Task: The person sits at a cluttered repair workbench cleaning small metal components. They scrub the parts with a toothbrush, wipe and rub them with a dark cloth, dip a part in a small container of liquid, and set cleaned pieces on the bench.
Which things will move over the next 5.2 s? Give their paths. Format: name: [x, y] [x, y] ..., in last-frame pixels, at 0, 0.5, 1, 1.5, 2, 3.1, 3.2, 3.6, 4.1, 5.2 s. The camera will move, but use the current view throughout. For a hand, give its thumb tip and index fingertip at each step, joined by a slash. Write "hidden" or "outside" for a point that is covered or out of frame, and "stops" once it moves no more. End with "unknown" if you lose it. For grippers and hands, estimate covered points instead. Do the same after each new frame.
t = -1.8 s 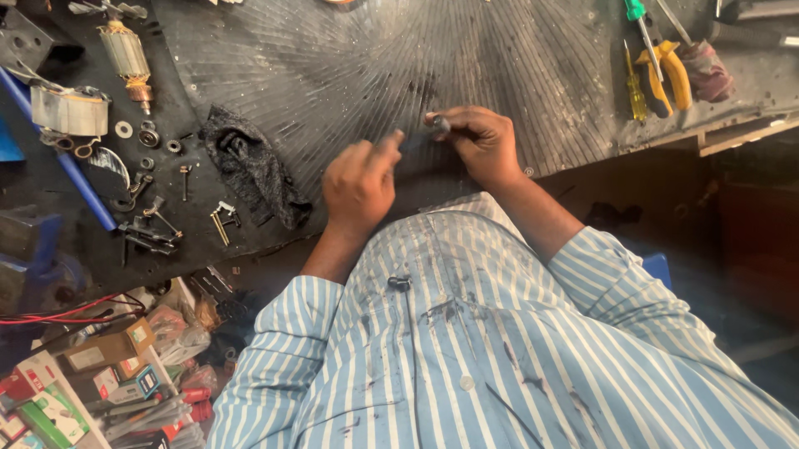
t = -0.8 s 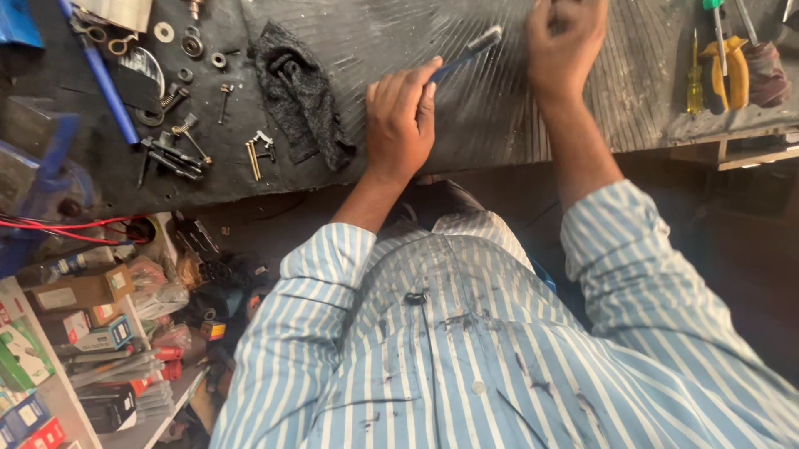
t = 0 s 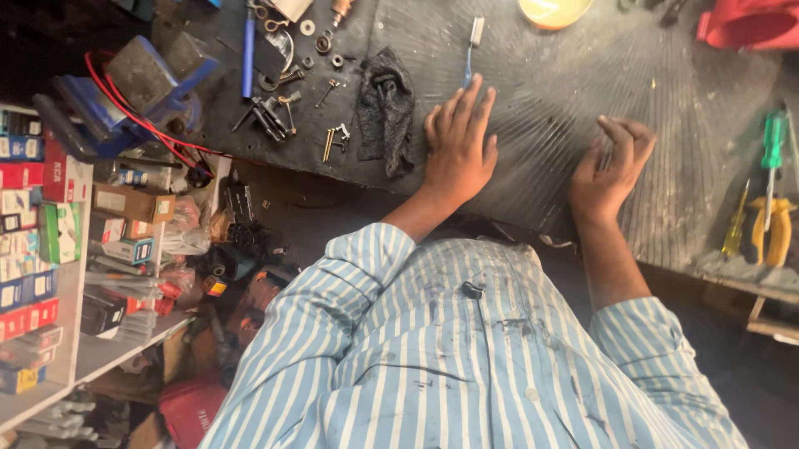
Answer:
dark cloth: [387, 112] [387, 112] [385, 90] [418, 109] [419, 129] [445, 146] [471, 120] [505, 169] [526, 165] [526, 159]
small dark metal ring: hidden [610, 4] [551, 99] [494, 190] [471, 195] [478, 188] hidden hidden hidden hidden
left hand: [491, 139]/[487, 89] [404, 147]/[390, 132] [405, 124]/[394, 121] [386, 115]/[394, 108] [435, 159]/[424, 151] [456, 156]/[478, 143] [452, 170]/[485, 151] [487, 190]/[502, 172] [486, 170]/[503, 172] [477, 184]/[482, 166]
right hand: [593, 140]/[600, 127] [603, 20]/outside [597, 47]/[602, 34] [490, 207]/[498, 197] [467, 214]/[475, 205] [473, 200]/[481, 195] [472, 201]/[481, 191] [489, 188]/[495, 186] [483, 188]/[495, 185] [482, 191]/[506, 176]

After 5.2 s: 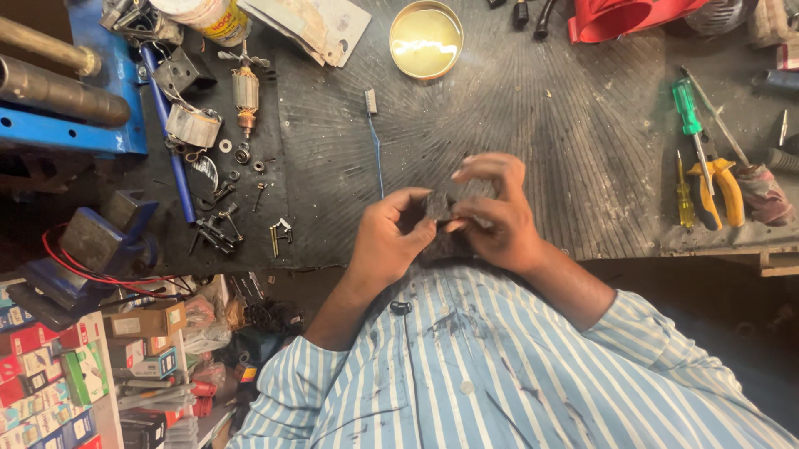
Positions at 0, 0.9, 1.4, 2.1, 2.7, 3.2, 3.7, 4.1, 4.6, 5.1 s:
dark cloth: [437, 215] [431, 214] [445, 223] [422, 204] [415, 224] [378, 205] [356, 206] [339, 173] [332, 191] [332, 191]
small dark metal ring: hidden [416, 193] [423, 197] [431, 202] [448, 185] [509, 31] [514, 24] [514, 24] [514, 24] hidden
left hand: [436, 221]/[436, 202] [413, 201]/[405, 183] [437, 222]/[430, 212] [427, 211]/[425, 196] [421, 219]/[420, 204] [371, 209]/[366, 185] [360, 207]/[351, 192] [369, 180]/[357, 180] [279, 192]/[266, 180] [308, 203]/[297, 207]
right hand: [440, 227]/[457, 208] [455, 212]/[452, 211] [443, 221]/[456, 205] [469, 202]/[466, 187] [460, 188]/[463, 186] [521, 39]/[517, 32] [513, 120]/[515, 109] [504, 173]/[505, 159] [484, 194]/[482, 183] [433, 236]/[430, 222]

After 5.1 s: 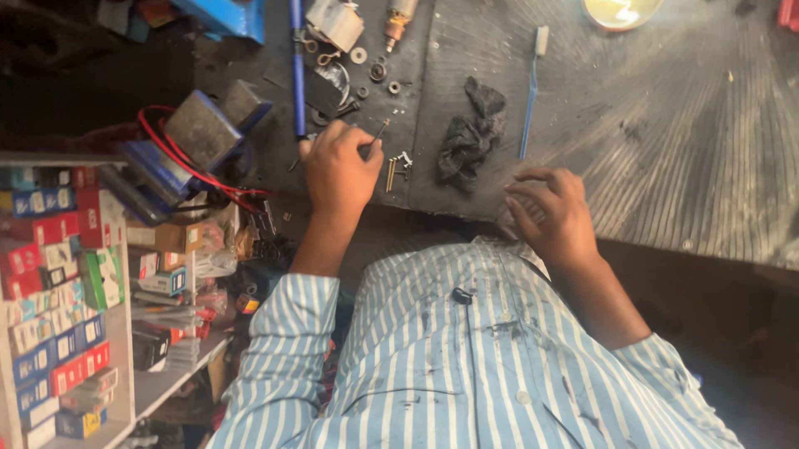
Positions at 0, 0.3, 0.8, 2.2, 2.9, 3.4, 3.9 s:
blue toothbrush: [532, 94] [532, 94] [532, 94] [494, 88] [551, 150] [561, 165] [563, 141]
long dark screw: [380, 130] [416, 160] [477, 211] [592, 148] [603, 146] [602, 136] hidden
left hand: [379, 143]/[368, 145] [413, 181]/[406, 176] [459, 205]/[464, 196] [467, 127]/[447, 112] [472, 187]/[505, 162] [471, 194]/[507, 170] [481, 178]/[505, 148]
right hand: [510, 204]/[511, 189] [479, 218]/[480, 199] [486, 220]/[485, 205] [541, 171]/[549, 162] [549, 170]/[558, 167] [549, 167]/[559, 167] [553, 172]/[571, 174]

